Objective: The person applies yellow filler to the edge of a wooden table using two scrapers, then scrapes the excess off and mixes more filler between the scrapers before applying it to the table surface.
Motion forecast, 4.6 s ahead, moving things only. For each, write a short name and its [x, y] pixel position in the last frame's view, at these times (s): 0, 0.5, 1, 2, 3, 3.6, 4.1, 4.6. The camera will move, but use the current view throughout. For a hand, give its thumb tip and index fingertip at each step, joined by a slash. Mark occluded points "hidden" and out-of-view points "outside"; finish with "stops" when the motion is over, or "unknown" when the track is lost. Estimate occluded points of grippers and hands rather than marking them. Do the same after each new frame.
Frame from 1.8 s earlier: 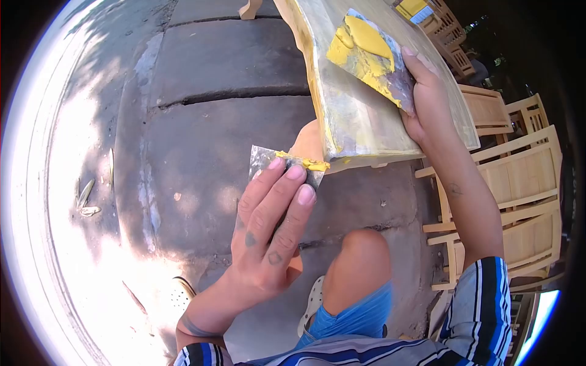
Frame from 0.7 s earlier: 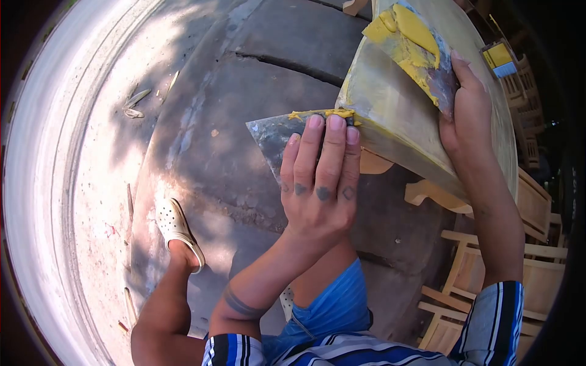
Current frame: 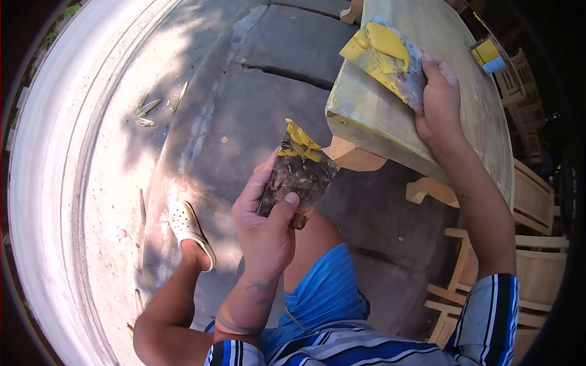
dark metal scraper: [298, 178] [177, 148] [375, 263] [309, 345] [241, 290] [299, 158] [296, 138] [322, 152]
silver scraper with yellow filler: [387, 62] [399, 86] [411, 194] [357, 307] [359, 240] [419, 80] stops
left hand: [295, 198]/[279, 152] [180, 206]/[140, 114] [301, 308]/[408, 322] [308, 330]/[318, 282] [254, 337]/[299, 313] [318, 188]/[334, 154] [316, 163]/[331, 137] [339, 178]/[355, 157]
right hand: [427, 52]/[416, 54] [446, 79]/[423, 71] [468, 183]/[449, 168] [400, 259]/[381, 261] [420, 213]/[403, 209] [454, 83]/[442, 79] stops

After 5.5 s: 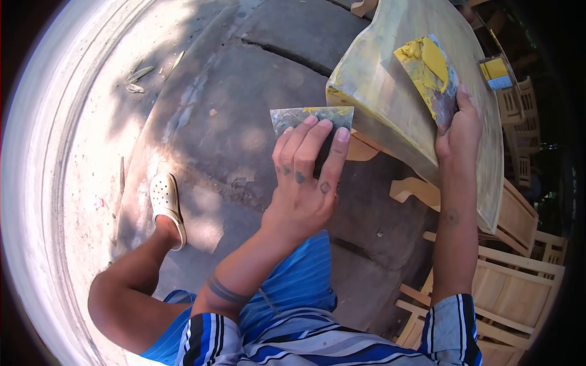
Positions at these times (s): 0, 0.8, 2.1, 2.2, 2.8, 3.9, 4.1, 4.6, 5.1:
dark metal scraper: [311, 126] [308, 149] [433, 161] [447, 171] [485, 220] [495, 249] [494, 251] [489, 268] hidden
silver scraper with yellow filler: [430, 76] [428, 75] [482, 134] [487, 161] [392, 300] [373, 310] [369, 307] [389, 309] [411, 329]
left hand: [324, 157]/[346, 130] [305, 166]/[311, 104] [405, 193]/[443, 158] [422, 202]/[455, 171] [466, 237]/[488, 220] [481, 264]/[487, 268] [491, 238]/[493, 233] [444, 312]/[452, 291] unknown
right hand: [462, 86]/[450, 79] [461, 85]/[450, 78] [497, 160]/[488, 153] [498, 188]/[491, 180] [397, 313]/[394, 309] [377, 322]/[374, 319] [374, 320]/[371, 316] [397, 318]/[393, 316] [423, 333]/[419, 330]

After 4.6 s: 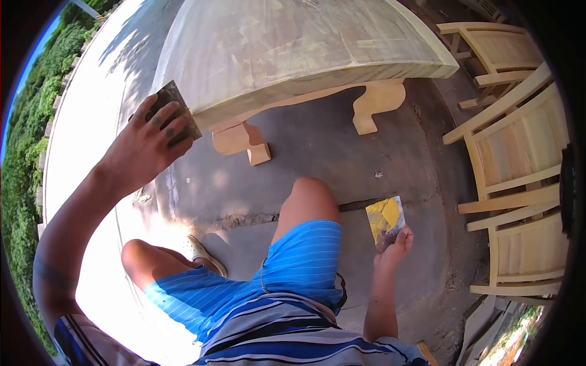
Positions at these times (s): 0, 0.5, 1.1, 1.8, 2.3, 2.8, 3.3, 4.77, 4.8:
dark metal scraper: [174, 112] [91, 301] [101, 360] hidden hidden hidden hidden hidden hidden
silver scraper with yellow filler: [386, 221] [387, 221] [360, 344] hidden hidden hidden hidden outside outside
left hand: [171, 149]/[185, 137] [87, 315]/[92, 297] outside/[73, 328] unknown
right hand: [406, 228]/[400, 228] [417, 221]/[406, 219] [471, 324]/[427, 313] unknown

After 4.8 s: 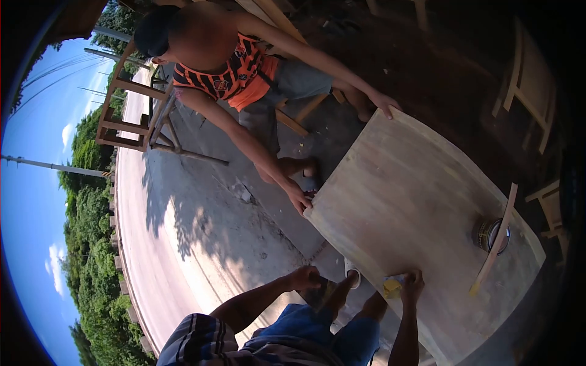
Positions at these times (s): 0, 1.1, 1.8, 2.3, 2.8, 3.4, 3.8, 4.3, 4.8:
dark metal scraper: [317, 291] [311, 284] [307, 285] [309, 288] [309, 278] [306, 271] [303, 255] [348, 171] [359, 175]
wooden stirring stick: [496, 241] [477, 227] [455, 232] [457, 227] [467, 231] [466, 230] [470, 237] [478, 289] [453, 307]
round metal can lid: [497, 236] [473, 244] [465, 247] [466, 249] [468, 248] [468, 246] [467, 249] [477, 298] [448, 315]
can of yellow filler: [490, 235] [463, 244] [458, 249] stops
left hand: [320, 286]/[318, 279] [310, 280]/[308, 274] [309, 280]/[307, 273] [313, 282]/[310, 273] [307, 273]/[306, 266] [309, 265]/[308, 258] [302, 247]/[304, 245] [334, 176]/[333, 178] [375, 253]/[373, 243]
right hand: [410, 275]/[412, 271] [461, 247]/[487, 233] [456, 248]/[482, 238] [458, 248]/[481, 239] [458, 250]/[483, 241] [459, 249]/[481, 238] [464, 249]/[483, 233] [470, 291]/[487, 280] [448, 308]/[463, 301]

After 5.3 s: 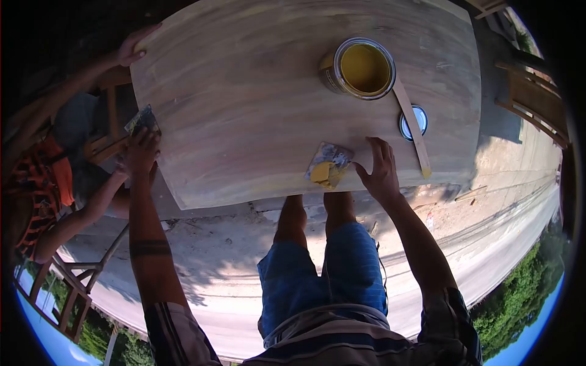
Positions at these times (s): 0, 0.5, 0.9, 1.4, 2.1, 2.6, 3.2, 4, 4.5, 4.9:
dark metal scraper: [143, 124] [148, 128] [206, 134] [365, 137] [394, 77] [385, 74] [403, 55] [401, 29] [428, 111] [409, 117]
silver scraper with yellow filler: [330, 166] [331, 169] [345, 165] [387, 122] [411, 95] [402, 100] [393, 115] [391, 115] [380, 104] [374, 103]
left hand: [145, 145]/[151, 131] [155, 129]/[142, 132] [207, 145]/[206, 131] [322, 180]/[357, 161] [361, 130]/[386, 109] [356, 125]/[380, 104] [349, 69]/[369, 52] [367, 27]/[368, 17] [373, 157]/[413, 134] [360, 163]/[402, 133]
right hand: [358, 164]/[371, 137] [346, 170]/[355, 158] [359, 178]/[355, 157] [404, 143]/[408, 120] [431, 112]/[432, 93] [420, 115]/[423, 92] [412, 130]/[417, 112] [411, 128]/[415, 113] [399, 132]/[406, 109] [391, 133]/[401, 108]

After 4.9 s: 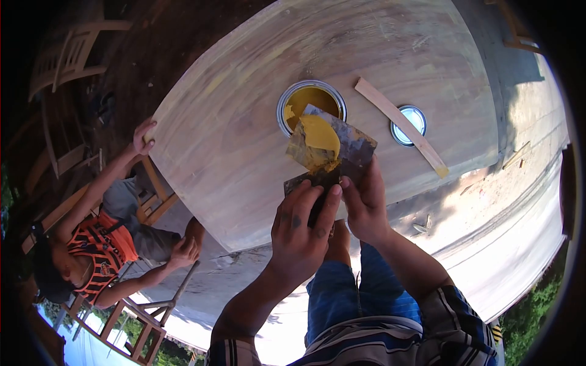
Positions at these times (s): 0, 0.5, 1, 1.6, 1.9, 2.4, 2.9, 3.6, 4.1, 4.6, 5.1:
dark metal scraper: [311, 189] [314, 189] [325, 170] [320, 160] [317, 173] [306, 171] [306, 162] [290, 139] [269, 150] [301, 158] [322, 185]
silver scraper with yellow filler: [331, 144] [330, 148] [338, 144] [344, 144] [349, 141] [348, 148] [349, 155] [355, 150] [366, 141] [351, 147] [343, 140]
left hand: [313, 219]/[337, 187] [326, 218]/[339, 188] [320, 199]/[344, 165] [312, 187]/[337, 149] [315, 201]/[344, 173] [313, 195]/[338, 172] [308, 184]/[336, 162] [279, 164]/[288, 126] [252, 152]/[252, 131] [281, 157]/[292, 149] [307, 180]/[313, 165]
right hand: [343, 178]/[350, 145] [339, 185]/[350, 153] [346, 184]/[354, 152] [353, 179]/[360, 145] [361, 175]/[371, 141] [366, 174]/[369, 140] [368, 178]/[367, 147] [375, 167]/[371, 144] [379, 160]/[376, 136] [361, 170]/[361, 147] [355, 166]/[361, 146]

